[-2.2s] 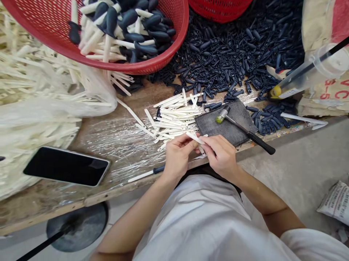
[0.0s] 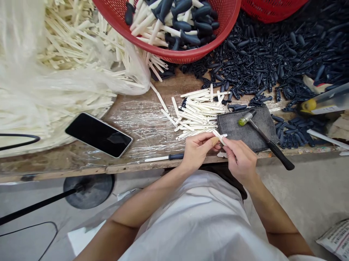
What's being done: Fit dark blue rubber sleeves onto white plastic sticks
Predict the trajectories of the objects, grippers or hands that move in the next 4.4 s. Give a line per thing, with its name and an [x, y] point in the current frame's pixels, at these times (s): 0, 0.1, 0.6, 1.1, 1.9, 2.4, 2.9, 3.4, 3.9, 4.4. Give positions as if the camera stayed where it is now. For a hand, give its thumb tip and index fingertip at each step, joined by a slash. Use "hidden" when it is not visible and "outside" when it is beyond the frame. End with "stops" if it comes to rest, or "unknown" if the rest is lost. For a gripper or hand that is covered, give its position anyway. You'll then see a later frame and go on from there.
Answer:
small mallet with yellow tip: [265, 138] [265, 138] [265, 138] [265, 138] [265, 138] [265, 138] [265, 138] [265, 138] [265, 138] [268, 145]
white plastic stick: [219, 137] [220, 138] [224, 148] [217, 141] [210, 132] [220, 136] [212, 132] [221, 143] [219, 151] [218, 146]
dark blue sleeve half: hidden hidden hidden hidden [223, 120] [229, 136] [219, 124] [232, 143] hidden hidden
dark blue sleeve half: hidden hidden hidden hidden hidden hidden [276, 96] [234, 140] [233, 149] [231, 142]
left hand: [221, 138]/[220, 138] [219, 138]/[220, 136] [214, 150]/[218, 150] [215, 146]/[219, 148] [214, 133]/[211, 125] [222, 137]/[226, 136] [215, 138]/[216, 128] [229, 145]/[230, 139] [225, 153]/[228, 148] [222, 146]/[217, 156]
right hand: [226, 148]/[219, 138] [232, 148]/[222, 139] [234, 149]/[229, 147] [224, 128]/[223, 133] [225, 114]/[221, 115] [236, 132]/[232, 134] [276, 101]/[272, 98] [243, 141]/[237, 139] [241, 148]/[235, 145] [259, 141]/[255, 134]

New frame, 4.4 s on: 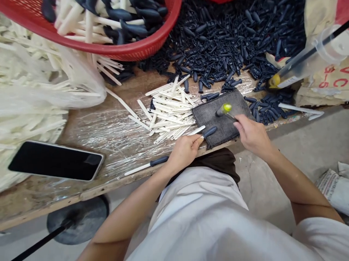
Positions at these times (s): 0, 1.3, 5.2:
small mallet with yellow tip: [243, 126] [250, 138] [240, 121]
left hand: [202, 139]/[200, 150] [202, 141]/[205, 141] unknown
right hand: [236, 125]/[232, 119] [233, 134]/[228, 122] [198, 128]/[195, 128]

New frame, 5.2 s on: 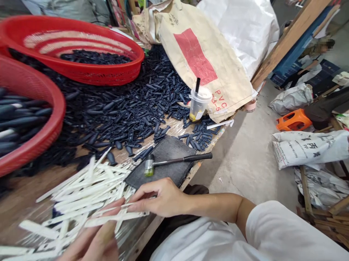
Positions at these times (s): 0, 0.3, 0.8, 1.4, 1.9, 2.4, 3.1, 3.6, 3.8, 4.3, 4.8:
white plastic stick: [116, 218] [129, 212] [126, 212] [121, 225] [142, 214] [131, 214] [143, 200] [147, 205] [150, 202] [148, 199] [132, 207]
dark blue sleeve half: hidden hidden hidden hidden hidden [151, 119] [140, 192] [151, 198] [155, 195] [153, 191] [134, 188]
right hand: [121, 212]/[128, 207] [135, 208]/[136, 200] [136, 211]/[129, 209] [146, 212]/[124, 222] [140, 210]/[149, 211] [149, 117]/[154, 117] [131, 192]/[132, 185] [151, 197]/[149, 203] [155, 191]/[153, 195] [153, 186]/[153, 190] [176, 133]/[172, 132]

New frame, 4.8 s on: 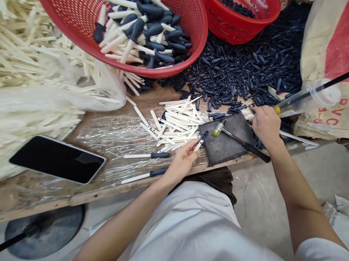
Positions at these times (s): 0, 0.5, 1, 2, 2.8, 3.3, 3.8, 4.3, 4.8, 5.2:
small mallet with yellow tip: [242, 143] [242, 143] [242, 143] [249, 152] [245, 162] [251, 141] [239, 136] stops
white plastic stick: [198, 146] [202, 151] [204, 158] [202, 149] [201, 150] [190, 154] [152, 149] [148, 139] stops
dark blue sleeve half: [204, 136] [211, 149] hidden hidden hidden hidden hidden hidden hidden hidden
dark blue sleeve half: [252, 109] [213, 146] [215, 154] [212, 143] [210, 147] [203, 150] [166, 156] hidden hidden hidden
white plastic stick: hidden hidden hidden hidden hidden hidden hidden [165, 149] [174, 144] [191, 145]
left hand: [203, 152]/[204, 141] [208, 151]/[210, 146] [209, 159]/[210, 155] [203, 151]/[204, 156] [204, 151]/[205, 156] [191, 155]/[195, 152] [163, 149]/[167, 149] [165, 141]/[169, 145] [175, 141]/[175, 140] [190, 143]/[190, 142]
right hand: [253, 116]/[249, 113] [220, 147]/[215, 145] [216, 155]/[215, 152] [237, 147]/[231, 136] [225, 154]/[221, 143] [236, 132]/[234, 124] [187, 140]/[186, 142] [186, 149]/[180, 150] [198, 136]/[195, 138] [198, 144]/[194, 145]

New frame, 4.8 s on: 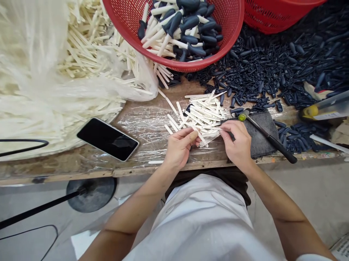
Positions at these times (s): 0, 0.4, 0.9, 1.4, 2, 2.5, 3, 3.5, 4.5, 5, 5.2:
white plastic stick: [200, 136] [215, 138] [217, 139] [217, 140] [217, 143] [221, 146] [224, 151] [222, 141] [222, 142] [222, 140] [216, 133]
dark blue sleeve half: hidden hidden hidden hidden hidden hidden hidden [237, 109] [231, 141] [231, 136] [225, 128]
left hand: [201, 133]/[200, 132] [216, 136]/[215, 135] [220, 137]/[217, 135] [218, 137]/[217, 137] [218, 142]/[219, 138] [216, 141]/[217, 140] [214, 153]/[217, 152] [220, 145]/[227, 140] [226, 145]/[229, 138] [224, 139]/[225, 141] [223, 134]/[222, 134]
right hand: [222, 131]/[219, 132] [222, 138]/[218, 138] [220, 141]/[217, 138] [219, 143]/[216, 140] [226, 150]/[219, 146] [227, 153]/[223, 147] [232, 152]/[230, 153] [241, 109]/[238, 115] [232, 140]/[231, 144] [240, 128]/[236, 130] [255, 102]/[249, 102]

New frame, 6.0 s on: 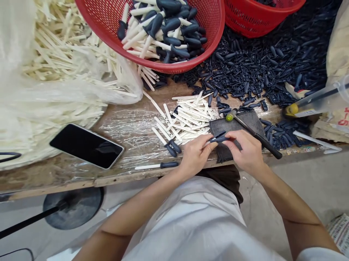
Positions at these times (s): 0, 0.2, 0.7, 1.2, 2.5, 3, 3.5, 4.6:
small mallet with yellow tip: [253, 133] [253, 133] [254, 134] [267, 151] [264, 160] [251, 134] [248, 133] [248, 133]
white plastic stick: [207, 143] [209, 147] [208, 150] [217, 148] [213, 148] [164, 152] [135, 156] [135, 156]
dark blue sleeve half: [219, 136] [221, 143] [219, 145] [227, 142] [223, 143] [180, 143] [155, 148] [155, 148]
white plastic stick: hidden hidden hidden hidden hidden hidden [182, 145] [205, 148]
left hand: [215, 143]/[216, 139] [216, 147]/[218, 142] [209, 151]/[211, 153] [213, 148]/[207, 157] [208, 148]/[213, 144] [166, 152]/[173, 147] [183, 145]/[184, 145] [205, 145]/[206, 141]
right hand: [226, 139]/[224, 139] [226, 144]/[223, 137] [240, 131]/[239, 127] [251, 146]/[246, 132] [250, 152]/[246, 138] [222, 131]/[218, 129] [189, 151]/[191, 156] [209, 151]/[212, 148]

